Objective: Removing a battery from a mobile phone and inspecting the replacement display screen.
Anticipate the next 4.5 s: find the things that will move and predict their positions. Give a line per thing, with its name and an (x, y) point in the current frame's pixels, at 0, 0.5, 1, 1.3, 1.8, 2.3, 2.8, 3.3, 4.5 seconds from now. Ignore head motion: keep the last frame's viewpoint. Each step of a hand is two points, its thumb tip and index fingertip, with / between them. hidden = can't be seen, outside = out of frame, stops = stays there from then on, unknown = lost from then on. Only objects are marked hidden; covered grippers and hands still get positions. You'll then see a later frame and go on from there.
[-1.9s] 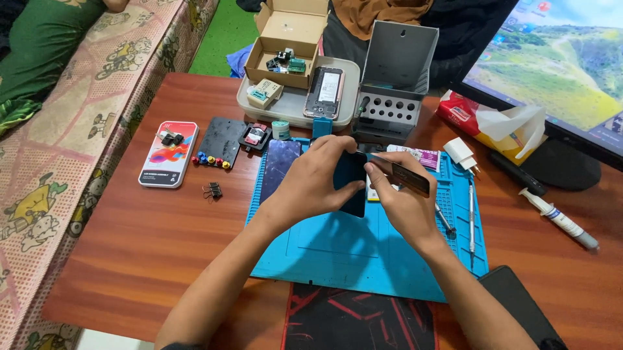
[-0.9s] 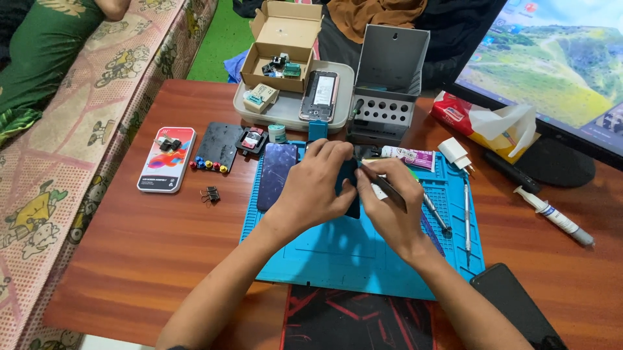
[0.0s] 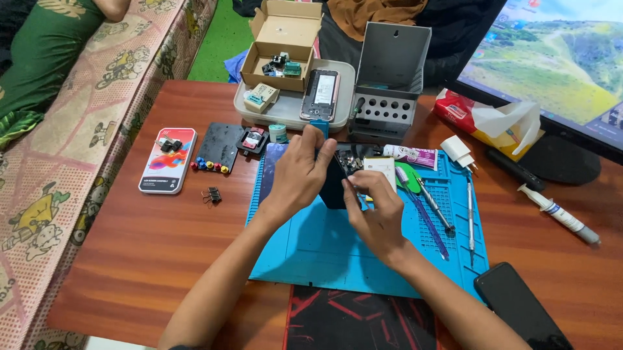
black phone display screen: (333, 183) (341, 194) (342, 195) (342, 194) (348, 193) (343, 194) (341, 193) (343, 188) (341, 187)
flat metal pry tool with black and orange handle: (362, 199) (364, 215) (363, 214) (364, 213) (362, 217) (368, 204) (372, 199) (374, 198) (367, 206)
left hand: (333, 142)/(323, 149) (350, 157)/(338, 168) (351, 158)/(339, 167) (351, 158)/(339, 167) (358, 164)/(344, 172) (349, 158)/(339, 165) (344, 153)/(340, 154) (335, 150)/(348, 138) (340, 180)/(339, 158)
right hand: (347, 182)/(350, 182) (350, 189)/(354, 193) (350, 187)/(355, 195) (352, 187)/(356, 194) (352, 188)/(359, 196) (353, 180)/(361, 189) (353, 176)/(353, 176) (354, 177)/(353, 170) (354, 182)/(358, 186)

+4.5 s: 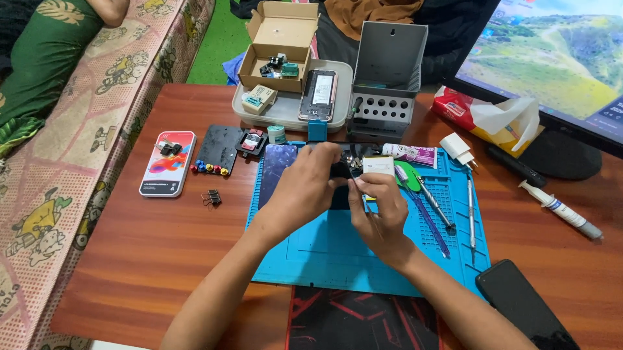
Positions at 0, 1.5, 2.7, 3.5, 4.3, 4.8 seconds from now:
flat metal pry tool with black and orange handle: (366, 206) (370, 212) (368, 216) (367, 220) (377, 213) (374, 211)
left hand: (339, 180)/(336, 158) (343, 181)/(348, 169) stops

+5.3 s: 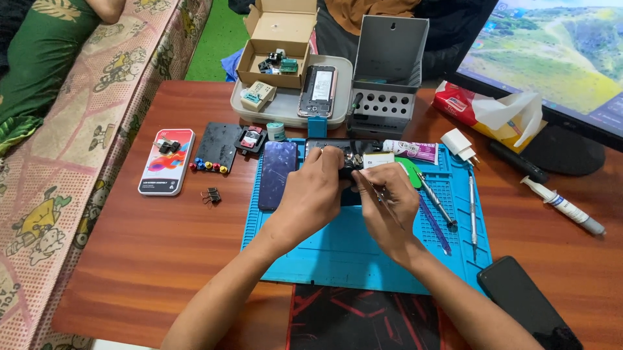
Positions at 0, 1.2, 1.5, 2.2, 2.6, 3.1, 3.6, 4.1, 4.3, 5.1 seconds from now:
black phone display screen: (349, 189) (345, 183) (346, 182) (345, 178) (344, 175) (339, 192) (341, 191) stops
flat metal pry tool with black and orange handle: (383, 200) (397, 164) (392, 162) (394, 157) (396, 156) (392, 156) (390, 157) (388, 160) stops
left hand: (342, 179)/(341, 163) (342, 178)/(337, 146) (355, 183)/(349, 152) (347, 161)/(346, 132) (316, 138)/(348, 141) (317, 153)/(361, 169) (320, 153)/(362, 168) (316, 156)/(362, 169) (315, 156)/(356, 164) (332, 159)/(357, 170)
right hand: (357, 171)/(365, 184) (366, 166)/(365, 159) (363, 164)/(363, 157) (366, 162)/(364, 158) (367, 160)/(366, 159) (359, 162)/(362, 169) (360, 156)/(361, 165) (362, 159)/(362, 174) (357, 165)/(361, 186) (359, 166)/(363, 186)

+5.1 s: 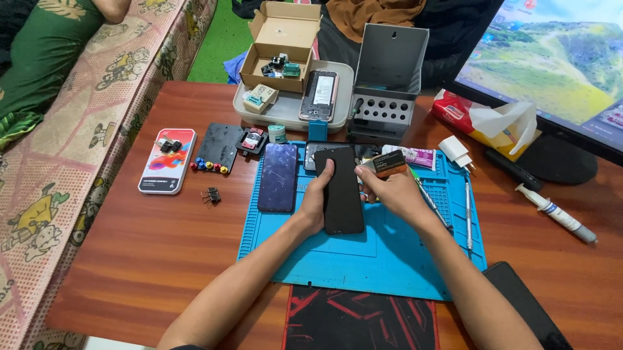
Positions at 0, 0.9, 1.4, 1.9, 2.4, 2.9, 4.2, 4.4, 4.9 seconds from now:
black phone display screen: (341, 190) (339, 192) (339, 193) (338, 193) (336, 194) (338, 199) stops
flat metal pry tool with black and orange handle: (385, 164) (381, 170) (381, 173) (382, 176) (386, 188) (388, 190) (388, 192) (384, 196) (383, 197)
left hand: (332, 161)/(356, 173) (330, 158)/(352, 170) (329, 161)/(349, 173) (326, 162)/(351, 171) (320, 159)/(350, 162) (321, 153)/(350, 152) (317, 154)/(347, 156) (312, 154)/(341, 154) (311, 155)/(340, 154)
right hand: (359, 169)/(362, 188) (357, 174)/(356, 185) (360, 179)/(360, 191) (359, 183)/(359, 193) (353, 182)/(355, 207) (359, 181)/(358, 201) (354, 182)/(356, 213) (356, 200)/(366, 222) (357, 203)/(365, 220)

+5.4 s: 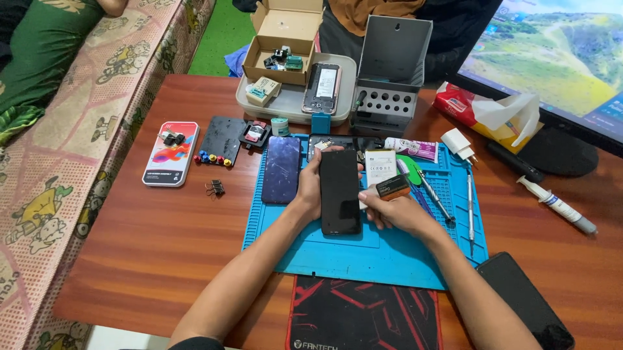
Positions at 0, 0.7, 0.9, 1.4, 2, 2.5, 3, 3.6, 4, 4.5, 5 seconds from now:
flat metal pry tool with black and orange handle: (387, 190) (387, 187) (390, 184) (389, 187) (385, 193) (386, 193) (385, 193) (387, 195) (387, 194) (390, 187) (399, 177)
left hand: (318, 146)/(347, 146) (315, 147)/(343, 145) (315, 147)/(343, 146) (317, 148)/(344, 146) (316, 149)/(344, 148) (314, 149)/(343, 146) (315, 149)/(343, 148) (311, 149)/(340, 146) (312, 150)/(339, 146) (319, 151)/(346, 149) (326, 148)/(359, 152)
right hand: (362, 195)/(370, 218) (362, 193)/(368, 213) (364, 185)/(367, 208) (363, 189)/(370, 214) (361, 203)/(370, 221) (363, 203)/(371, 221) (361, 203)/(374, 225) (364, 207)/(372, 225) (366, 211)/(372, 225) (365, 195)/(370, 215) (371, 172)/(376, 202)

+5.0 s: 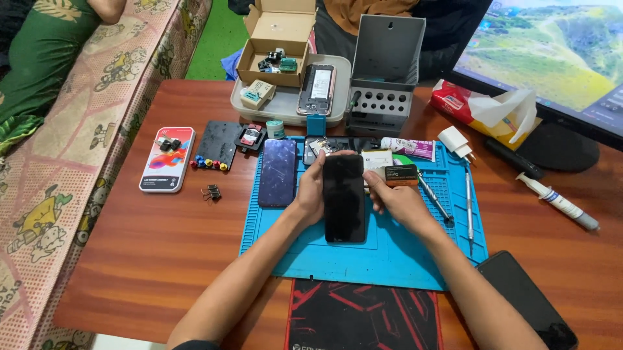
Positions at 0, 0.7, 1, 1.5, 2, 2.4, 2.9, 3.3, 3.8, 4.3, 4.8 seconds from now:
black phone display screen: (344, 198) (345, 194) (346, 196) (343, 197) (349, 204) (348, 207) (348, 212) stops
flat metal pry tool with black and orange handle: (395, 176) (414, 165) (416, 165) (412, 168) (408, 172) (396, 182) (391, 187) (396, 179) (393, 183) (392, 186) (389, 188)
left hand: (321, 149)/(354, 152) (326, 148)/(373, 152) (328, 153)/(375, 155) (327, 146)/(378, 166) (344, 158)/(385, 182) (348, 159)/(388, 184) (357, 166)/(392, 181) (352, 164)/(390, 190) (355, 166)/(390, 187) (359, 167)/(392, 183) (360, 170)/(390, 184)
right hand: (367, 172)/(372, 202) (377, 166)/(377, 171) (378, 166)/(378, 168) (385, 169)/(380, 171) (380, 176)/(375, 177) (372, 181)/(367, 180) (368, 180)/(360, 186) (378, 183)/(375, 181) (373, 184)/(368, 185) (371, 184)/(364, 185) (370, 183)/(363, 185)

